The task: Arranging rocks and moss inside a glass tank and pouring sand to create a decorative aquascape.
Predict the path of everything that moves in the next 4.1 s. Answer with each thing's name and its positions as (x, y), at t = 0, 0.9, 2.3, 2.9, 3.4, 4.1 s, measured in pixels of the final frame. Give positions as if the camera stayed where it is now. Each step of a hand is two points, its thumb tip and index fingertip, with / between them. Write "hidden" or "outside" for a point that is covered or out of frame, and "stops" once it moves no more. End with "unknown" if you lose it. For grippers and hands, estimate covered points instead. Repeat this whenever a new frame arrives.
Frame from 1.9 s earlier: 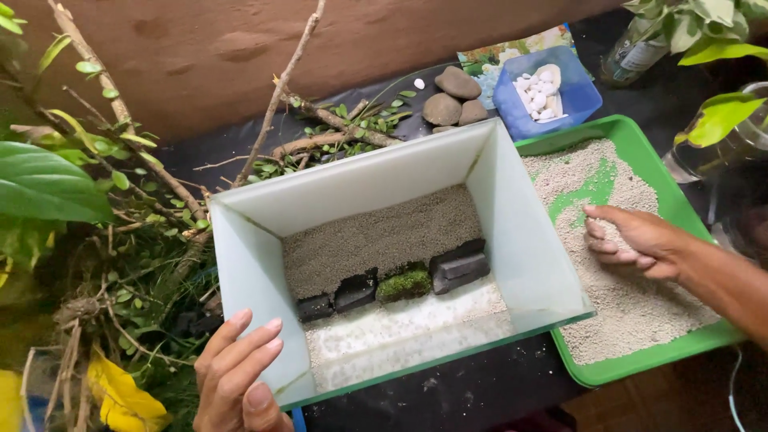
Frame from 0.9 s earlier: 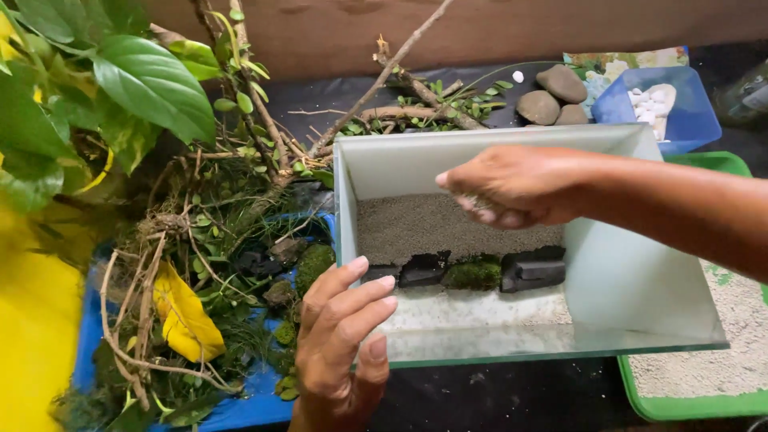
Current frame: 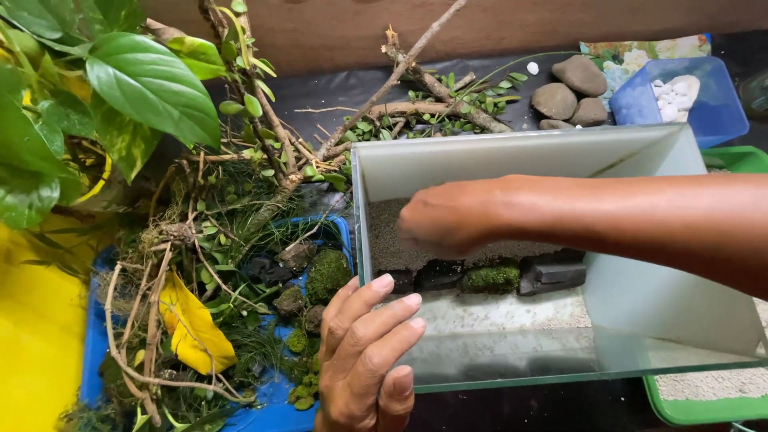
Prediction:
right hand: (432, 229)/(435, 249) (435, 241)/(402, 240) (483, 261)/(449, 255) (484, 261)/(439, 261) (474, 267)/(480, 265) (478, 246)/(487, 255)

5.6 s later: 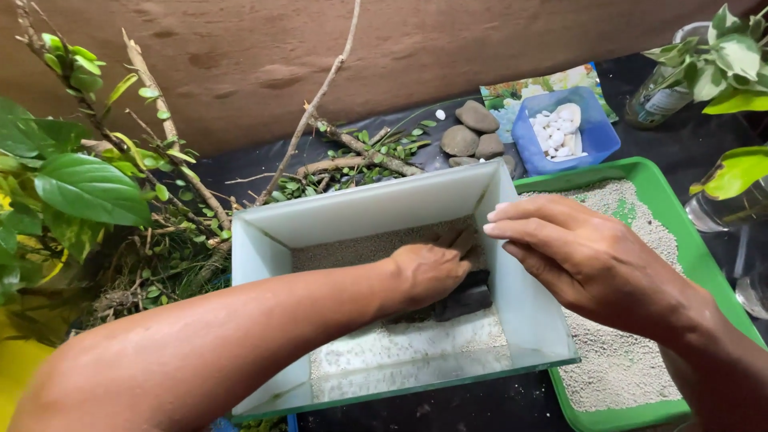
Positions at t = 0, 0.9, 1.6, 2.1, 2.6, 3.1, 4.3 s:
left hand: (448, 266)/(462, 270) (383, 290)/(382, 297) (336, 297)/(345, 299) (371, 293)/(377, 290) (384, 281)/(386, 286) (373, 280)/(376, 286) (392, 290)/(403, 284)
right hand: (513, 253)/(489, 231) (508, 277)/(484, 255) (480, 271)/(458, 248) (451, 295)/(438, 274) (447, 316)/(440, 295) (447, 314)/(439, 291) (450, 310)/(440, 290)

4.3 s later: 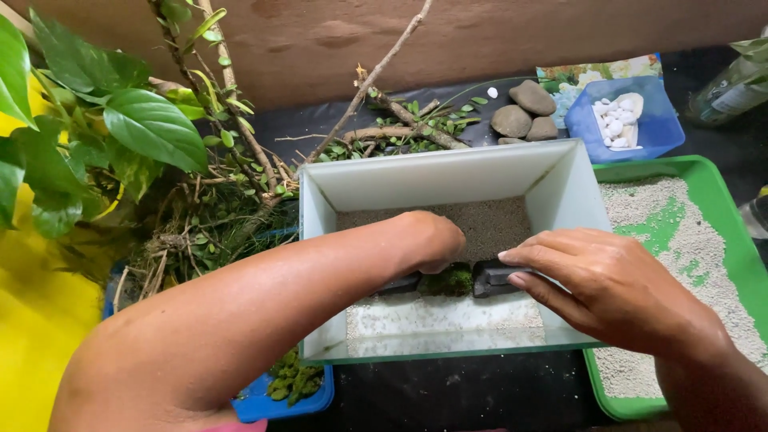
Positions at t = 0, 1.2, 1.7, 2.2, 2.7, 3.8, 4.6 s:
left hand: (431, 262)/(439, 258) (373, 251)/(381, 248) (378, 260)/(381, 258) (417, 237)/(414, 241) (467, 234)/(465, 233) (501, 235)/(497, 245) (359, 271)/(368, 265)

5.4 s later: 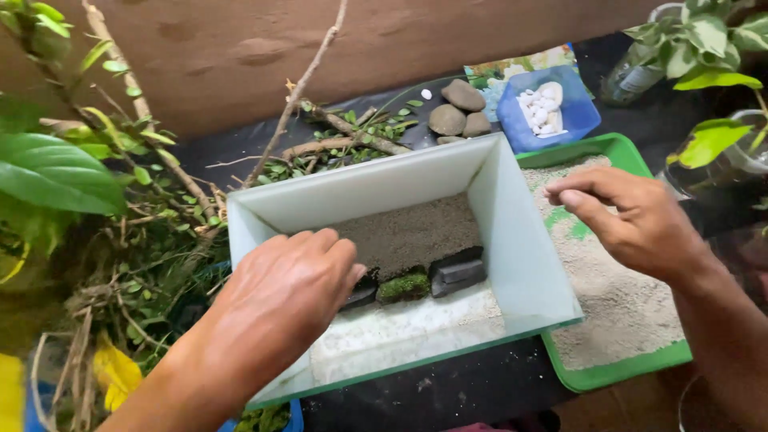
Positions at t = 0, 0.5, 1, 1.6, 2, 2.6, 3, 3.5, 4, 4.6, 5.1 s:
left hand: (358, 274)/(328, 290) (261, 353)/(275, 343) (252, 363)/(272, 349) (253, 357)/(276, 350) (259, 365)/(284, 355) (269, 368)/(286, 361) (267, 370)/(286, 361) (268, 371)/(289, 363) (276, 369)/(292, 358) (279, 369)/(297, 360) (297, 363)/(299, 351)
right hand: (565, 201)/(550, 195) (545, 272)/(543, 242) (565, 304)/(557, 284) (561, 296)/(559, 303) (580, 244)/(599, 267) (470, 164)/(523, 199) (289, 256)/(327, 263) (311, 250)/(328, 258) (323, 260)/(344, 266) (327, 252)/(347, 256) (502, 159)/(484, 148)

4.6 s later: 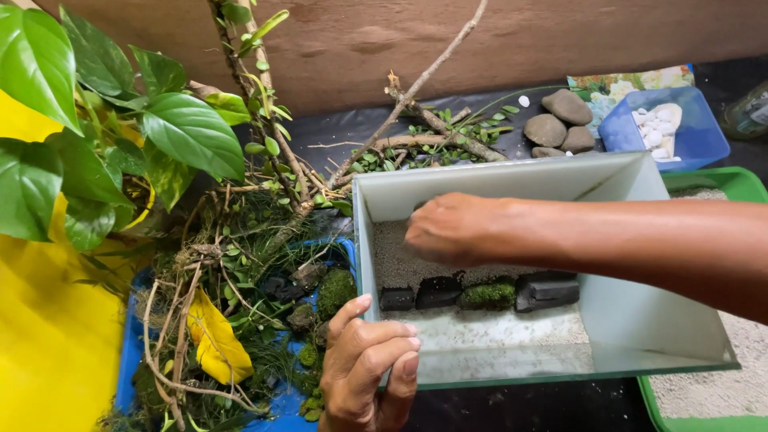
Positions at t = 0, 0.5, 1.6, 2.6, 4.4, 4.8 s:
left hand: (406, 355)/(416, 348) (421, 352)/(419, 340) (443, 288)/(452, 287) (412, 331)/(414, 305) (404, 342)/(414, 323) (396, 341)/(409, 326)
right hand: (419, 244)/(438, 252) (666, 174)/(639, 160) (676, 254)/(658, 246) (696, 299)/(714, 276) unknown

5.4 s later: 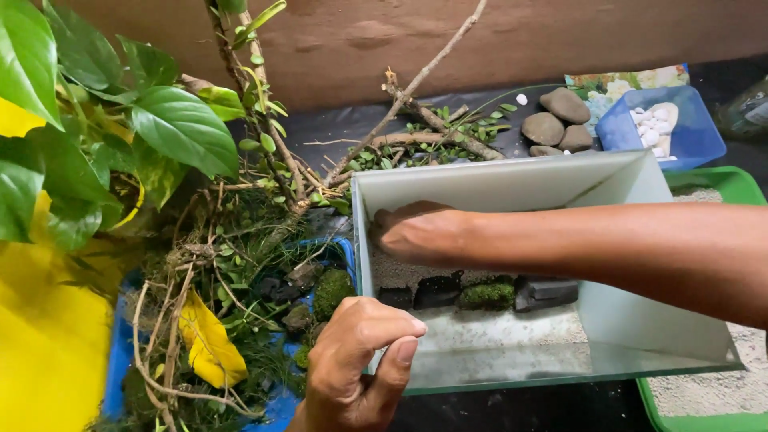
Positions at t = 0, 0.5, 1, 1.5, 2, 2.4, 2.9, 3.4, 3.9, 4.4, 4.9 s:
left hand: (404, 343)/(419, 328) (407, 339)/(420, 328) (408, 339)/(421, 328) (408, 340)/(421, 328) (407, 339)/(418, 329) (407, 340)/(420, 328) (409, 338)/(420, 329) (400, 357)/(400, 327) (380, 361)/(364, 334) outside/(642, 424) outside/(636, 384)
right hand: (396, 235)/(403, 244) (426, 247)/(433, 253) (425, 253)/(437, 260) (434, 253)/(450, 259) (425, 267)/(435, 276) (428, 261)/(432, 273) (443, 241)/(469, 248) outside/(737, 189) (693, 235)/(690, 220) (648, 308)/(631, 283) (694, 334)/(681, 310)

